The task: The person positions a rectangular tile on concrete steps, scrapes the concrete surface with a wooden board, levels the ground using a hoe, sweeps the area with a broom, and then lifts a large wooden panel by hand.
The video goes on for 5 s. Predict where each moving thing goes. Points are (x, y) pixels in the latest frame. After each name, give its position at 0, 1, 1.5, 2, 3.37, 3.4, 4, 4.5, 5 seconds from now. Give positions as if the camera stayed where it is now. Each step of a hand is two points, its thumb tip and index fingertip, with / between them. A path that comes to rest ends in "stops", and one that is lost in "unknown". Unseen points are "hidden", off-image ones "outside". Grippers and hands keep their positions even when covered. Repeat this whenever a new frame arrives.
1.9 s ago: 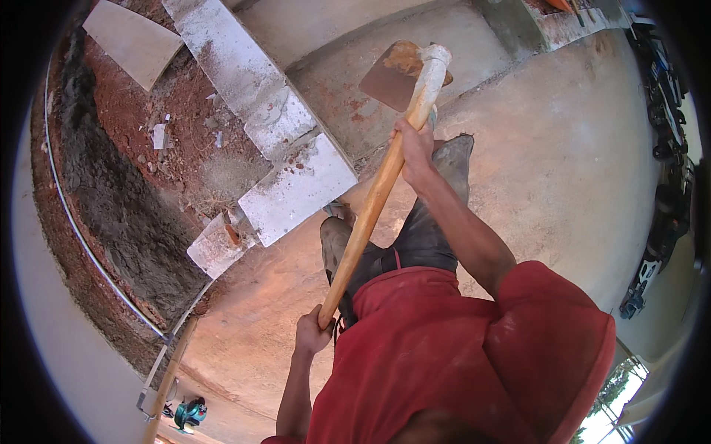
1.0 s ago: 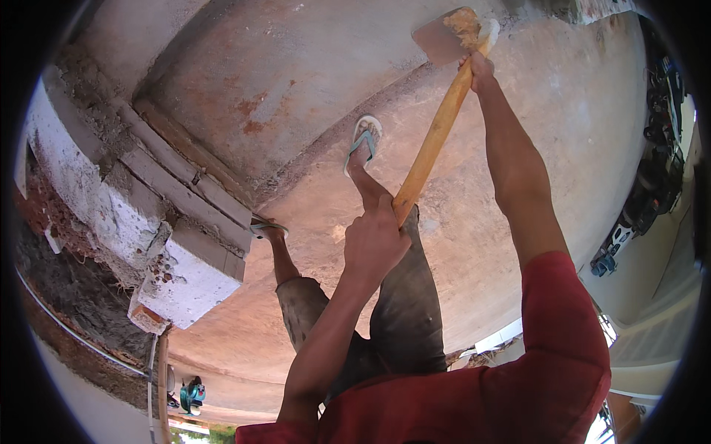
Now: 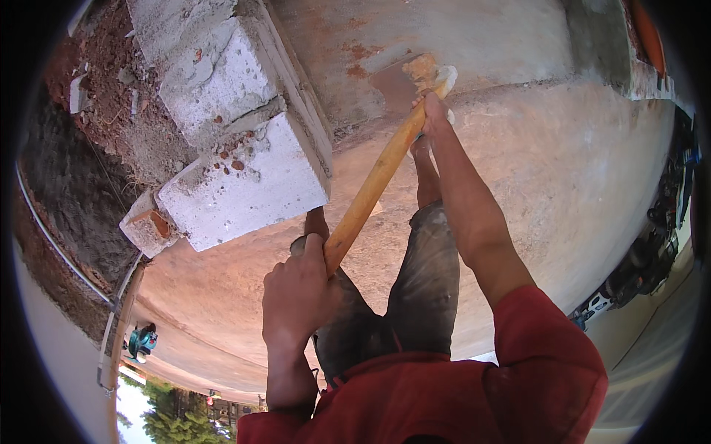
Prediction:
hoe with wooden handle: (394, 153) (391, 172) (229, 246) (209, 274) (596, 269) (603, 265) hidden hidden hidden
left hand: (325, 274)/(318, 257) (394, 333)/(355, 328) (167, 406)/(155, 394) (199, 376)/(187, 368) unknown
right hand: (421, 91)/(420, 93) (405, 118)/(402, 119) (257, 219)/(265, 206) (199, 378)/(196, 358) (572, 252)/(571, 250) (578, 246)/(577, 245) (661, 230)/(660, 220) (634, 170)/(630, 167) (649, 74)/(652, 78)

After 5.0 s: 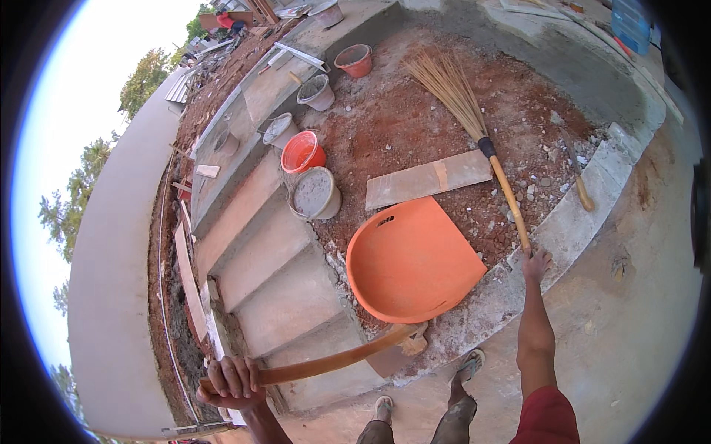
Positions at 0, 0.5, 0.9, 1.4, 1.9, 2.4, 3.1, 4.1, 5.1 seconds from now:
hoe with wooden handle: (339, 361) (330, 377) (379, 398) (393, 388) (387, 396) stops
straw broom with wooden handle: (485, 147) (493, 145) (518, 307) outside hidden outside outside outside (472, 175)
left hand: (194, 386)/(225, 392) (231, 428)/(261, 417) (342, 438)/(331, 431) outside/(375, 441) outside/(336, 443) outside outside outside (233, 321)/(237, 319)
right hand: (526, 257)/(541, 249) (527, 250)/(537, 243) (499, 412)/(505, 412) outside outside outside outside/(381, 439) outside (278, 351)/(287, 348)

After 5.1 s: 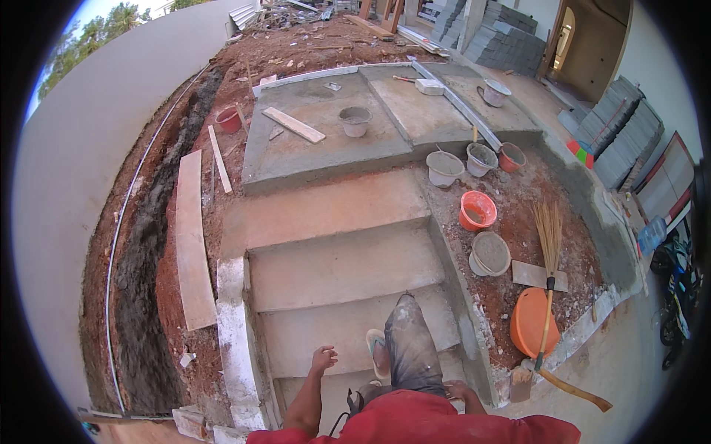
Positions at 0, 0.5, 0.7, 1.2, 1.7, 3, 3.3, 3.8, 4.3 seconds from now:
left hand: (333, 351)/(332, 347) (284, 246)/(284, 246) (266, 247)/(269, 249) (270, 114)/(272, 117) (292, 72)/(293, 76) (310, 38)/(310, 40) (306, 30)/(306, 32) outside outside
right hand: (442, 389)/(442, 385) (408, 199)/(407, 198) (365, 121)/(364, 121) (364, 158)/(361, 160) (349, 65)/(347, 71) (345, 15)/(344, 16) (336, 15)/(336, 16) (345, 22)/(346, 24) (338, 3)/(338, 4)

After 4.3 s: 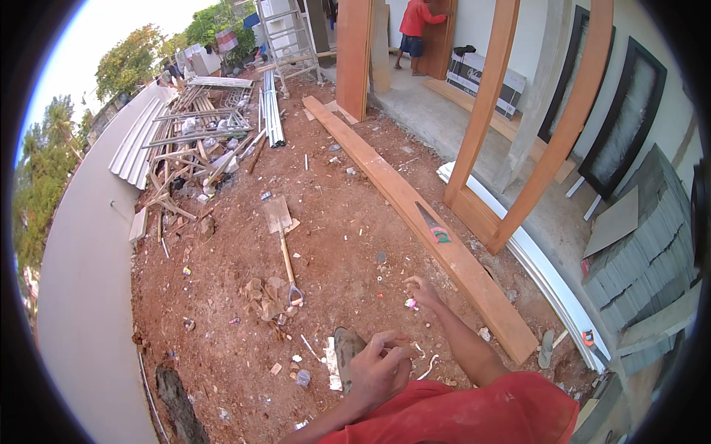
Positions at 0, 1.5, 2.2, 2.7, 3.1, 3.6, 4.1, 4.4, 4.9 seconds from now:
large reddish wooden panel: (353, 53) (353, 53) (353, 53) (374, 47) (382, 51) (373, 28) (359, 19) (358, 20) (383, 38)
left hand: (406, 354)/(412, 350) (294, 156)/(294, 158) (321, 89)/(322, 91) (323, 81)/(323, 82) (334, 25)/(333, 28) (338, 23)/(339, 27) (338, 18)/(339, 20) (335, 16)/(337, 18) (332, 19)/(335, 20)
right hand: (409, 289)/(405, 286) (358, 122)/(362, 127) (370, 25)/(378, 25) (369, 24)/(376, 25) (370, 26)/(377, 27) (367, 27)/(374, 28) (361, 25)/(369, 28) (364, 27)/(371, 30) (381, 41)/(386, 46)

